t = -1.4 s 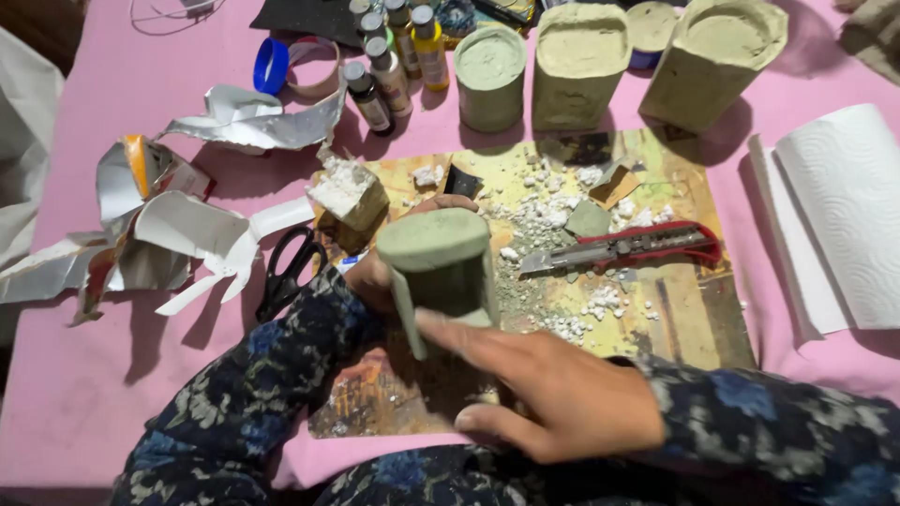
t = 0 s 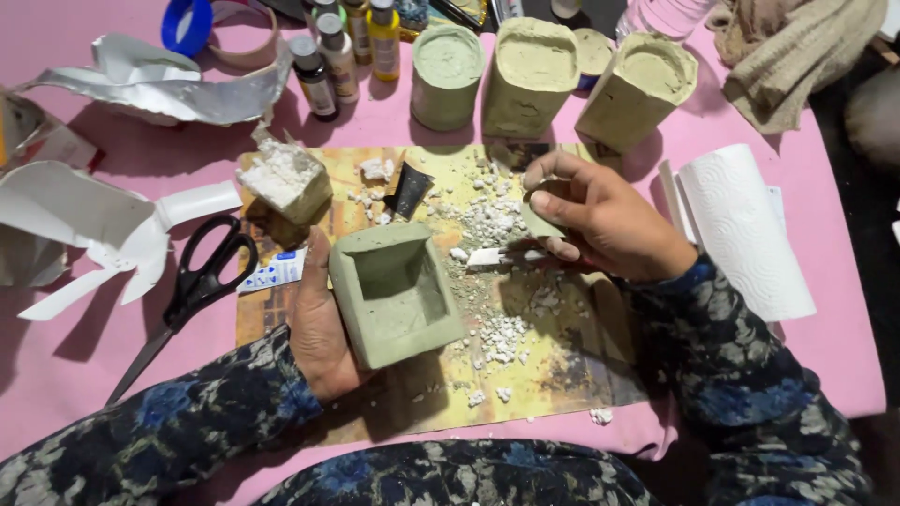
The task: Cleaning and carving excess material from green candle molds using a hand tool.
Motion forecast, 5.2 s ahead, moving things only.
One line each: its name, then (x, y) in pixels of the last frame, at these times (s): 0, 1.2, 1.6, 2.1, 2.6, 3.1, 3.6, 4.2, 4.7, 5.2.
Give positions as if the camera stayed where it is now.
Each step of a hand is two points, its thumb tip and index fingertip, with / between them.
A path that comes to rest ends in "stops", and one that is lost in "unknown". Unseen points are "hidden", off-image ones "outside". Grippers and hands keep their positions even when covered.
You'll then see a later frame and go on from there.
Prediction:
green candle mold with square recess: (397, 292) (402, 277) (445, 295) stops
black sandpaper piece: (408, 190) (499, 249) (504, 252) (536, 223) (512, 205) (523, 172) (532, 168) (489, 186) (460, 197) (465, 199)
small folded black and tan sandpaper piece: hidden hidden hidden hidden hidden hidden hidden (530, 171) (514, 185) (489, 282)
flat green shard: (544, 211) hidden hidden hidden hidden (553, 237) stops
left hand: (307, 235)/(400, 241) (432, 337)/(390, 218) (489, 272)/(477, 213) (519, 234)/(491, 217) (518, 188)/(482, 173) (525, 195)/(490, 188) (511, 165)/(500, 183) (510, 192)/(485, 200) (474, 185)/(444, 178) (421, 363)/(463, 232)
right hand: (537, 204)/(523, 197) (520, 238)/(498, 225) (513, 239)/(503, 227) (537, 195)/(540, 207) (512, 182)/(527, 178) (538, 152)/(533, 179) (539, 140)/(532, 170) (531, 131)/(527, 156) (519, 179)/(516, 185) (497, 292)/(481, 278)

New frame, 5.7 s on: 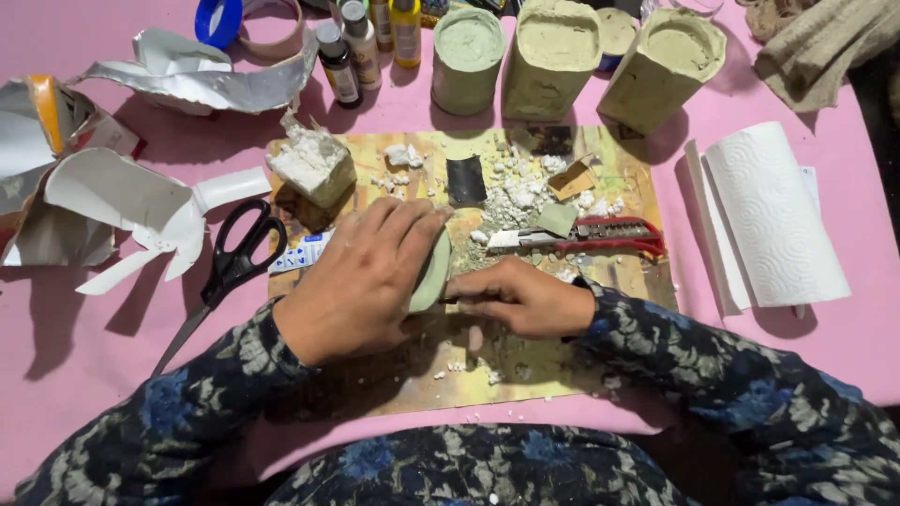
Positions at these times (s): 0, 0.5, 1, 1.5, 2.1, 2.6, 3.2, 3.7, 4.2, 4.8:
left hand: (421, 308)/(439, 207) (401, 319)/(429, 205) (406, 322)/(430, 210) (402, 314)/(429, 205) (408, 316)/(428, 202) (407, 316)/(432, 205) (404, 312)/(430, 205) (401, 315)/(428, 205) (422, 313)/(426, 194) (429, 313)/(408, 192)
right hand: (462, 313)/(438, 301) (454, 332)/(438, 300) (437, 300)/(419, 297) (451, 302)/(429, 299) (474, 305)/(431, 296) (458, 309)/(431, 304) (469, 308)/(433, 298) (457, 305)/(431, 294) (478, 322)/(443, 287) (476, 327)/(446, 286)

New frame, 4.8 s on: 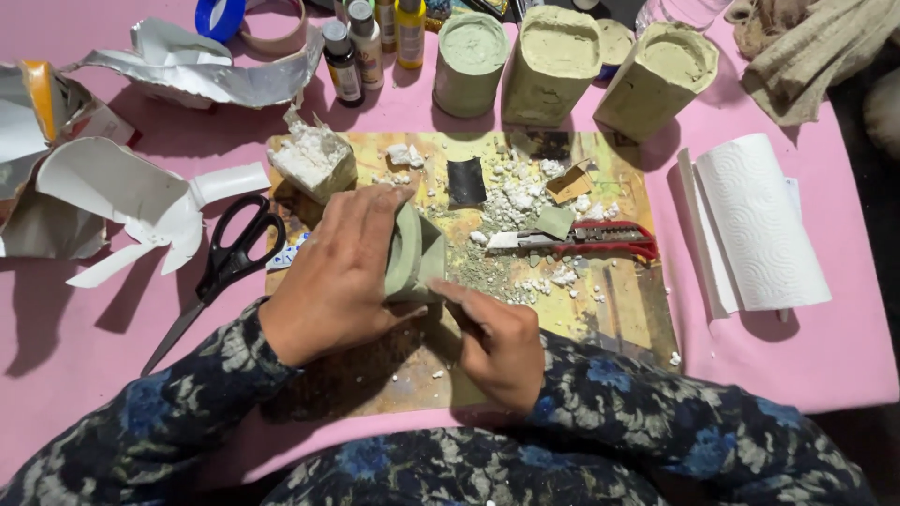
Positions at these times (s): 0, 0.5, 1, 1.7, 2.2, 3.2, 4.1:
green candle mold with square recess: (412, 259) (394, 259) (397, 260) (397, 258) (396, 257) (392, 262) (375, 277)
small folded black and tan sandpaper piece: (432, 292) (420, 281) (415, 287) (418, 282) (420, 284) (419, 287) (439, 275)
left hand: (420, 304)/(402, 185) (421, 304)/(360, 192) (424, 301)/(362, 191) (424, 303)/(364, 190) (422, 305)/(362, 193) (411, 314)/(355, 194) (360, 338)/(373, 204)
right hand: (466, 320)/(436, 279) (457, 319)/(428, 279) (444, 317)/(422, 277) (435, 318)/(423, 277) (454, 308)/(426, 272) (420, 327)/(423, 279) (495, 288)/(455, 277)

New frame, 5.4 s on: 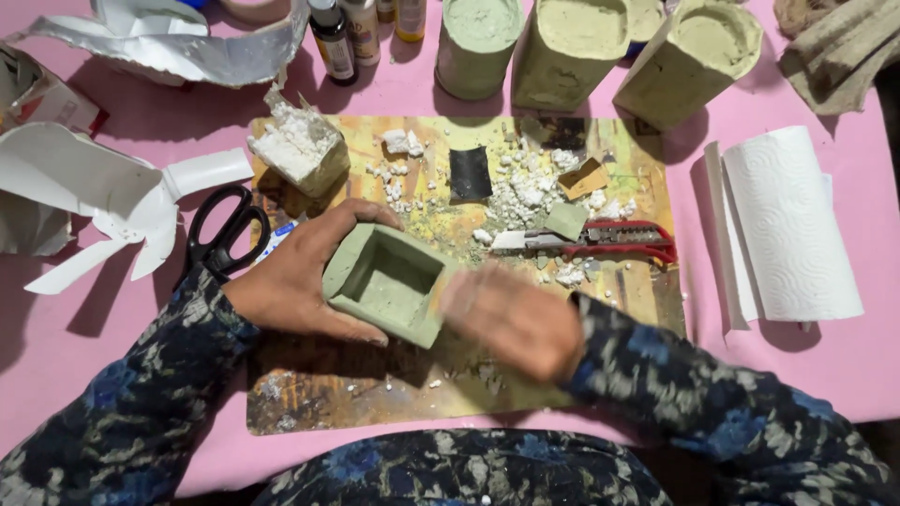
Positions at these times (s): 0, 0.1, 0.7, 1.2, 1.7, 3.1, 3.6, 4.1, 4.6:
green candle mold with square recess: (392, 284) (391, 281) (387, 281) (390, 279) (390, 279) (436, 284) (447, 285) stops
small folded black and tan sandpaper piece: (439, 295) (426, 323) (447, 283) (460, 263) (452, 279) hidden (548, 254) (494, 261) (494, 259)
left hand: (381, 340)/(394, 225) (381, 341)/(394, 226) (379, 341)/(392, 225) (381, 337)/(391, 224) (382, 338)/(393, 225) (437, 347)/(418, 221) (419, 336)/(440, 223) (420, 335)/(453, 219) (410, 338)/(456, 229)
right hand: (464, 324)/(447, 302) (452, 341)/(437, 325) (459, 340)/(453, 294) (480, 285)/(464, 261) (460, 335)/(458, 290) (481, 298)/(464, 236) (558, 250)/(568, 262) (493, 280)/(510, 271) (516, 284)/(500, 253)

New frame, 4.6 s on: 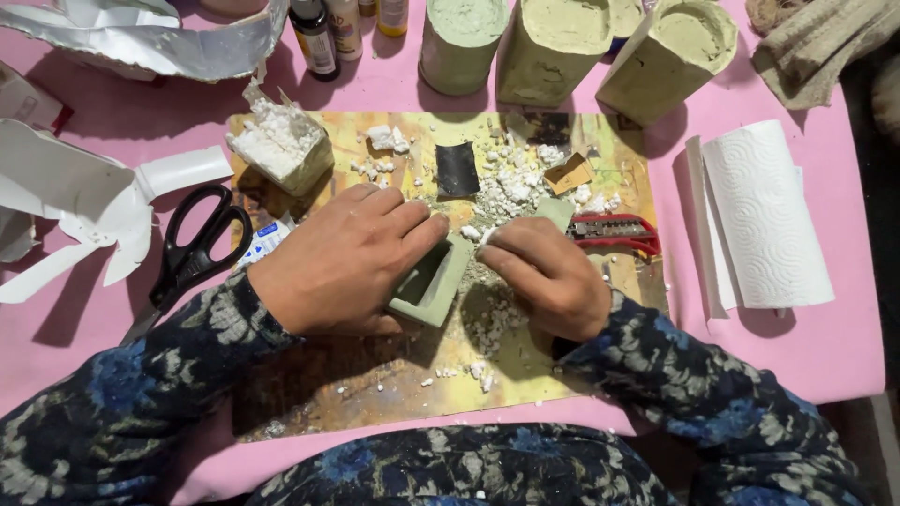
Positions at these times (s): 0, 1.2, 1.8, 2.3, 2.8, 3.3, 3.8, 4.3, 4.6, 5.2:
green candle mold with square recess: (432, 280) (433, 275) (435, 278) (431, 280) (432, 275) (433, 276) (437, 276) (429, 286) (418, 268) (419, 266)
small folded black and tan sandpaper piece: (481, 252) hidden hidden hidden hidden hidden (505, 218) (540, 211) (527, 219) (508, 244)
left hand: (397, 331)/(444, 221) (396, 326)/(442, 222) (394, 328)/(444, 222) (395, 332)/(444, 222) (400, 326)/(441, 223) (400, 326)/(445, 218) (400, 330)/(450, 221) (395, 267)/(454, 235) (374, 310)/(448, 194) (376, 324)/(443, 184)
right hand: (503, 276)/(488, 245) (486, 271)/(475, 264) (478, 303)/(460, 284) (498, 280)/(470, 269) (478, 287)/(479, 251) (455, 345)/(447, 328) (521, 225)/(510, 213) (543, 199)/(546, 197) (535, 210)/(537, 208) (515, 241)/(516, 236)

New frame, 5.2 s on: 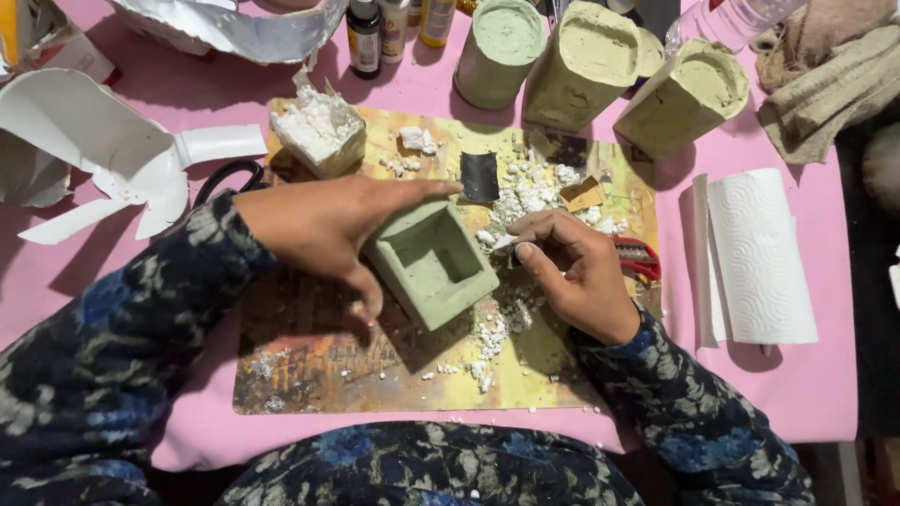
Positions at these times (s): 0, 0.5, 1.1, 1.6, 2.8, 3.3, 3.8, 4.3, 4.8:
green candle mold with square recess: (430, 261) (413, 268) (419, 240) (447, 249) stops
small folded black and tan sandpaper piece: (517, 252) (507, 252) (510, 266) (493, 276) (448, 287) (440, 281) (453, 287) (472, 259) (433, 290)
left hand: (382, 313)/(463, 186) (365, 297)/(455, 212) (371, 282)/(455, 163) (461, 325)/(439, 180) (449, 310)/(424, 177) (444, 315)/(426, 183) (447, 317)/(429, 184) (451, 314)/(427, 184) (444, 311)/(429, 181)
right hand: (525, 250)/(526, 245) (523, 255)/(519, 254) (538, 260)/(528, 254) (530, 290)/(523, 274) (498, 315)/(448, 284) (486, 306)/(450, 285) (507, 333)/(451, 278) (544, 302)/(484, 258) (487, 324)/(443, 286)

